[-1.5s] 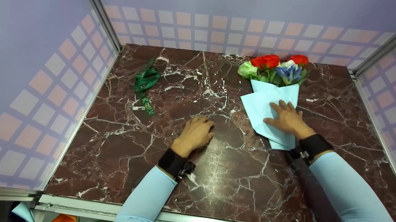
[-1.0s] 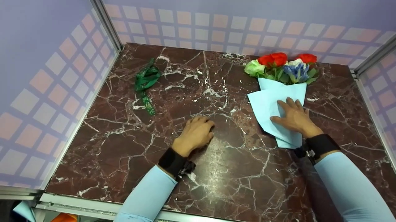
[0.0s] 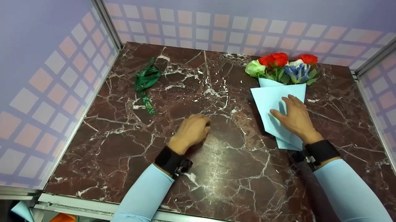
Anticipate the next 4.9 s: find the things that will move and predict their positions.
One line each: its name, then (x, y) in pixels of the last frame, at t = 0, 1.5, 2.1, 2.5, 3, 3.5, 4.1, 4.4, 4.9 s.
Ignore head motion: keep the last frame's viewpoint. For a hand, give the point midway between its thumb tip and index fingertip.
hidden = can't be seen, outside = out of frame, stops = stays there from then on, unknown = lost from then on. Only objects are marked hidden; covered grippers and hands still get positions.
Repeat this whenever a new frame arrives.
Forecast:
green ribbon: (147, 81) (151, 73) (175, 93) (194, 103) (216, 126) (216, 126) (219, 136) (222, 137) (226, 139)
left hand: (206, 121) (151, 80) (202, 106) (222, 116) (195, 122) (156, 115) (137, 121) (135, 122) (133, 123)
right hand: (275, 102) (266, 107) (253, 104) (226, 114) (235, 126) (267, 134) (299, 146) (311, 151) (316, 152)

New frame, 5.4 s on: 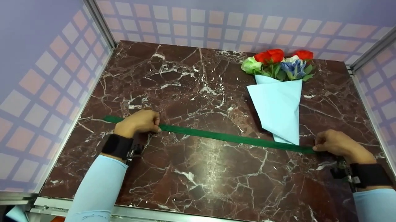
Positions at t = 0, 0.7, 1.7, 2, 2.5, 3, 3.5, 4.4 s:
flower bouquet wrapped in light blue paper: (279, 94) (279, 94) (271, 86) (267, 86) (250, 88) (246, 86) (245, 86) (242, 89)
left hand: (157, 126) (174, 122) (205, 106) (216, 100) (215, 92) (209, 95) (210, 93) (222, 93)
right hand: (312, 146) (290, 119) (275, 103) (267, 104) (251, 104) (244, 103) (245, 101) (239, 105)

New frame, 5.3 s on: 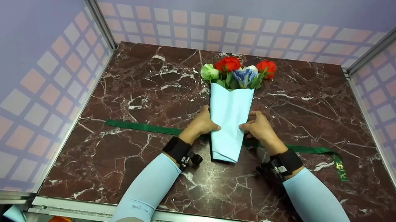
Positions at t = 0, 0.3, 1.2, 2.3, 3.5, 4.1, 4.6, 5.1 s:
green ribbon: (247, 142) (247, 142) (247, 142) (205, 132) (210, 124) (253, 124) (220, 109) (248, 118)
left hand: (211, 113) (212, 116) (205, 119) (178, 117) (209, 97) (222, 99) (248, 116) (243, 121)
right hand: (242, 116) (243, 119) (245, 123) (272, 137) (268, 115) (259, 113) (249, 108) (258, 92)

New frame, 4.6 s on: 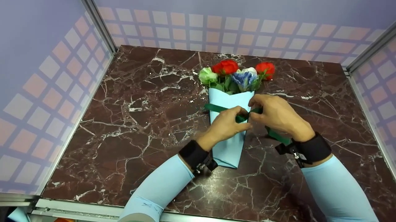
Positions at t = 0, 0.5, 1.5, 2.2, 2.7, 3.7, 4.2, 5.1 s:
green ribbon: (219, 109) (247, 117) (233, 122) (233, 125) (235, 124) (234, 132) (230, 131) (231, 130)
left hand: (246, 116) (242, 121) (232, 110) (225, 117) (230, 128) (193, 124) (180, 127) (185, 124)
right hand: (248, 108) (256, 92) (232, 116) (236, 129) (237, 127) (264, 133) (282, 136) (274, 127)

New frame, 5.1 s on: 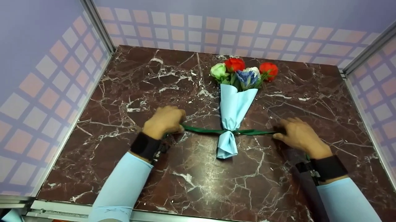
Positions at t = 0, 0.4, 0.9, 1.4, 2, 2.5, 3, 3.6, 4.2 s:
green ribbon: (230, 131) (230, 131) (230, 131) (230, 131) (237, 132) stops
left hand: (183, 125) (199, 133) (194, 124) (194, 131) (210, 132) (213, 135) (215, 135) (217, 133) (221, 121)
right hand: (272, 128) (264, 133) (268, 133) (269, 126) (284, 112) (254, 84) (217, 96) (225, 98) (225, 101)

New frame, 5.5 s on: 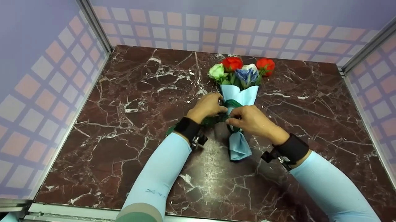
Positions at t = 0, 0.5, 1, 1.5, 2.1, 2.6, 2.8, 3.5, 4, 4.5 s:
left hand: (222, 102) (216, 95) (205, 112) (219, 135) (250, 135) (261, 136) (259, 139) (220, 129) (213, 130) (233, 122)
right hand: (229, 120) (230, 120) (231, 113) (231, 110) (231, 111) (229, 115) (229, 117) (237, 123) (237, 126) (240, 123)

